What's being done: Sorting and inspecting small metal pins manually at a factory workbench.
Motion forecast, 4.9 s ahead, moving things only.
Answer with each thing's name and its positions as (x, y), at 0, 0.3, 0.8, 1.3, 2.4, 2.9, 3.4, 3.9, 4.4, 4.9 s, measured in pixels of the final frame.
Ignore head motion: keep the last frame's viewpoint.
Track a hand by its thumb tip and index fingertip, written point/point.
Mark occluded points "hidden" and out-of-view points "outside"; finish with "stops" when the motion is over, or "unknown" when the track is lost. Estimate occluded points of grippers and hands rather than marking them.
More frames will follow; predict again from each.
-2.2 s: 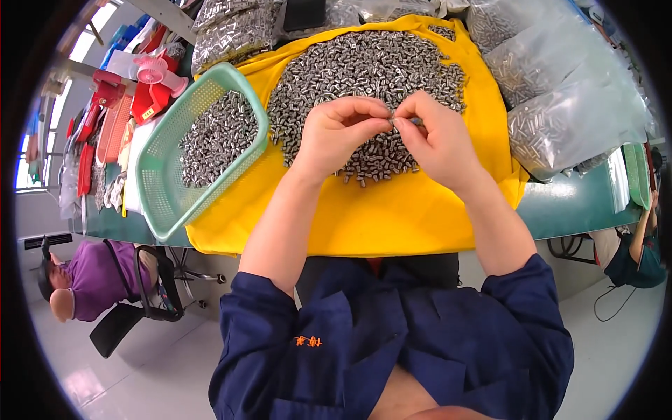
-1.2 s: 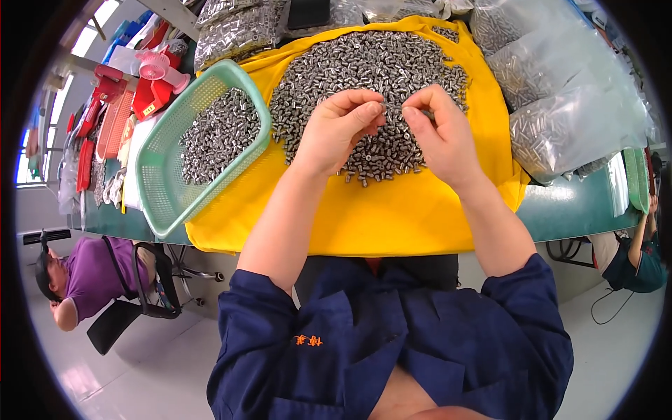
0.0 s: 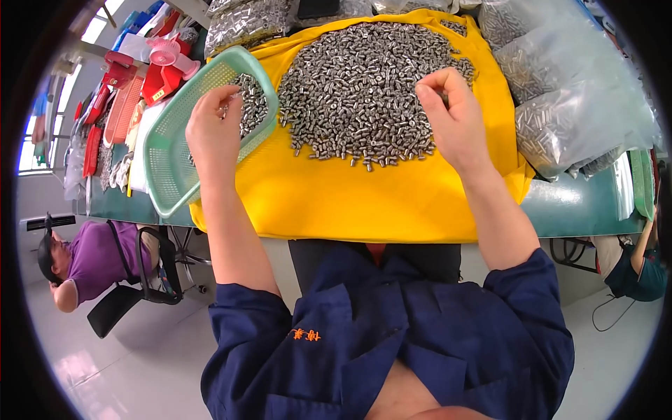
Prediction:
thin metal gauge pin: (417, 83) (415, 85) (406, 93) (398, 102) (396, 106) (400, 101) (398, 103) hidden hidden hidden
small metal pin: hidden hidden (382, 112) (392, 102) (394, 106) (391, 101) (394, 101) (396, 104) hidden hidden
left hand: (240, 99)/(232, 87) (365, 134)/(366, 116) (379, 118)/(373, 111) (380, 105)/(382, 94) (388, 113)/(392, 104) (378, 102)/(385, 96) (381, 101)/(388, 92) (383, 109)/(386, 98) (349, 120)/(348, 96) (370, 126)/(372, 118)
right hand: (420, 88)/(422, 90) (419, 89)/(422, 90) (413, 94)/(417, 93) (405, 104)/(405, 103) (403, 109)/(406, 108) (407, 103)/(411, 101) (406, 106)/(407, 102) (401, 107)/(405, 109) (427, 80)/(429, 84) (421, 88)/(422, 92)

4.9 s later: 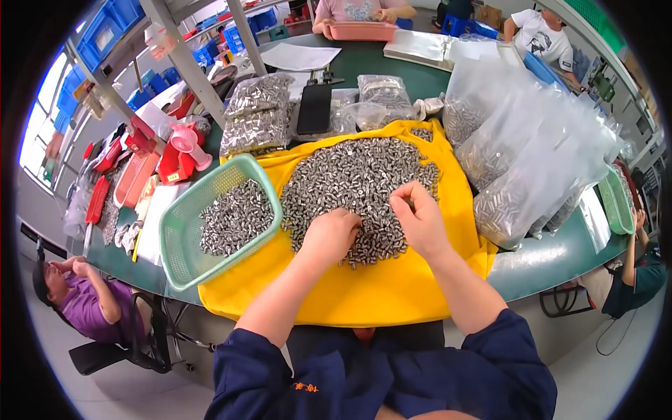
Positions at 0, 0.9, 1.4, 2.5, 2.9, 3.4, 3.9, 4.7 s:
small metal pin: hidden (375, 207) (377, 215) (376, 210) (340, 195) hidden hidden hidden
left hand: (355, 230)/(357, 224) (365, 208)/(371, 202) (370, 216)/(373, 210) (366, 211)/(372, 204) (335, 196)/(336, 189) (363, 236)/(363, 215) (357, 214)/(358, 210) (354, 215)/(358, 210)
right hand: (392, 199)/(394, 201) (385, 208)/(386, 208) (382, 218)/(386, 215) (384, 213)/(387, 211) (393, 199)/(395, 199) (396, 196)/(398, 196) (395, 195)/(397, 196) (378, 216)/(380, 214)

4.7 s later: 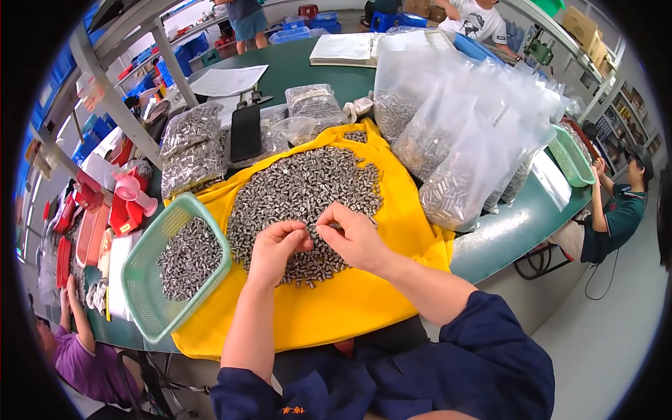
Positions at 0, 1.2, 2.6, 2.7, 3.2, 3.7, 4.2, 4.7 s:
left hand: (299, 232)/(302, 226) (314, 233)/(316, 223) (314, 234)/(315, 223) (315, 234)/(315, 226) (317, 237)/(316, 226) (314, 231)/(316, 224) (280, 239)/(280, 239) (306, 226)/(314, 212)
right hand: (321, 229)/(323, 226) (324, 229)/(328, 227) (326, 230)/(328, 228) (326, 231)/(329, 228) (326, 230)/(328, 227) (324, 228)/(326, 226) (336, 213)/(341, 210) (329, 217)/(330, 215)

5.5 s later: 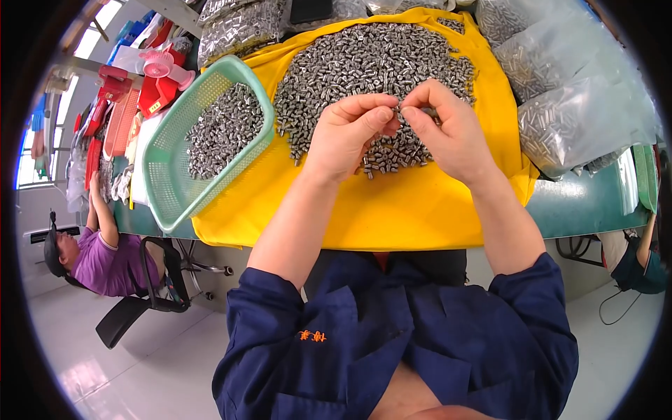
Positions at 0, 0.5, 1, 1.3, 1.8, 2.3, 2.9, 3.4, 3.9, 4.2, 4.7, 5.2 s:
thin metal gauge pin: hidden hidden (525, 95) (467, 125) (472, 116) (445, 103) (410, 89) hidden hidden hidden hidden hidden
small metal pin: (396, 108) (395, 112) (380, 58) (452, 21) hidden hidden hidden hidden hidden hidden hidden hidden
small metal pin: hidden hidden hidden hidden hidden hidden hidden (385, 113) (393, 121) (392, 125) hidden hidden
left hand: (381, 109)/(391, 99) (386, 115)/(391, 108) (377, 55)/(381, 48) (450, 21)/(450, 18) (428, 45)/(427, 39) (391, 130)/(391, 123) (381, 127)/(377, 105) (380, 119)/(382, 111) (383, 126)/(384, 116) (384, 131)/(386, 122) (385, 125)/(387, 110) (388, 120)/(390, 109)
right hand: (408, 111)/(412, 110) (403, 116)/(406, 115) (520, 101)/(523, 104) (470, 131)/(478, 129) (475, 123)/(482, 118) (433, 124)/(435, 121) (416, 92)/(418, 90) (415, 99)/(417, 95) (402, 121)/(404, 117) (399, 128)/(404, 125) (400, 115)/(404, 111) (400, 119)/(403, 115)

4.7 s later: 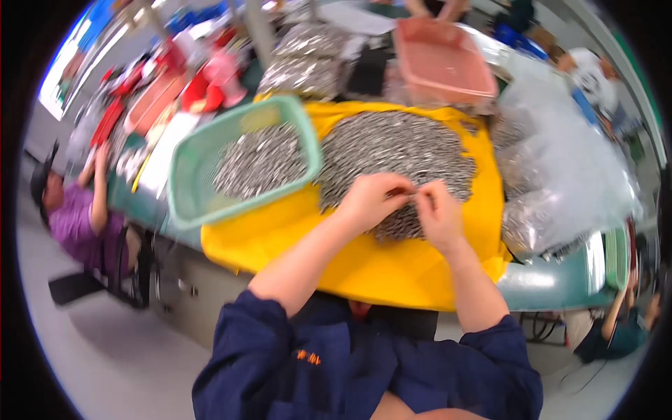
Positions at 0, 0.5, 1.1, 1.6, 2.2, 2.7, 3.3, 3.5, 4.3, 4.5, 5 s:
green plastic basket of metal pins: (244, 161) (244, 161) (244, 161) (244, 161) (244, 161) (244, 161) (244, 161) (258, 156) (254, 156) (253, 158) (252, 170)
thin metal gauge pin: hidden hidden hidden hidden (393, 212) (430, 215) (465, 219) (475, 220) (454, 235) (454, 239) (461, 251)
small metal pin: hidden hidden (409, 183) (412, 195) (391, 210) (329, 238) hidden hidden hidden hidden hidden
left hand: (405, 200)/(410, 188) (410, 196)/(412, 188) (400, 185)/(404, 177) (405, 194)/(408, 191) (385, 212)/(389, 203) (325, 237)/(329, 225) (206, 142)/(189, 116) (192, 165)/(193, 161) (188, 178)/(198, 173) (187, 178)/(198, 169) (192, 203)/(204, 188)
right hand: (420, 195)/(423, 193) (419, 198)/(423, 196) (425, 191)/(427, 189) (420, 197)/(420, 196) (403, 215)/(405, 213) (335, 242)/(340, 236) (422, 203)/(424, 202) (479, 224)/(481, 223) (457, 239)/(456, 240) (458, 243)/(456, 243) (464, 256)/(464, 255)

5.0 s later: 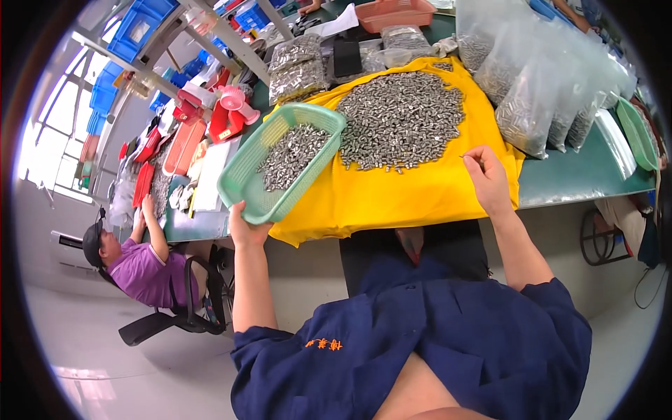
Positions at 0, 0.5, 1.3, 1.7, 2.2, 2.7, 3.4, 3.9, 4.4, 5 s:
green plastic basket of metal pins: (281, 162) (283, 175) (282, 180) (272, 170) (335, 17) (369, 9) (376, 10) (375, 11) (363, 15) (352, 27)
left hand: (242, 201)/(249, 191) (231, 214)/(250, 202) (245, 224)/(250, 209) (227, 237)/(233, 210) (275, 32)/(289, 23) (319, 9)/(335, 7) (327, 6)/(340, 4) (326, 6)/(339, 4) (311, 13)/(324, 11) (304, 23)/(312, 21)
right hand: (467, 160)/(467, 159) (374, 138)/(364, 139) (326, 154)/(334, 164) (324, 142)/(333, 154) outside/(401, 6) outside/(425, 3) outside/(428, 5) outside/(428, 6) (406, 1)/(415, 9) (399, 24)/(403, 30)

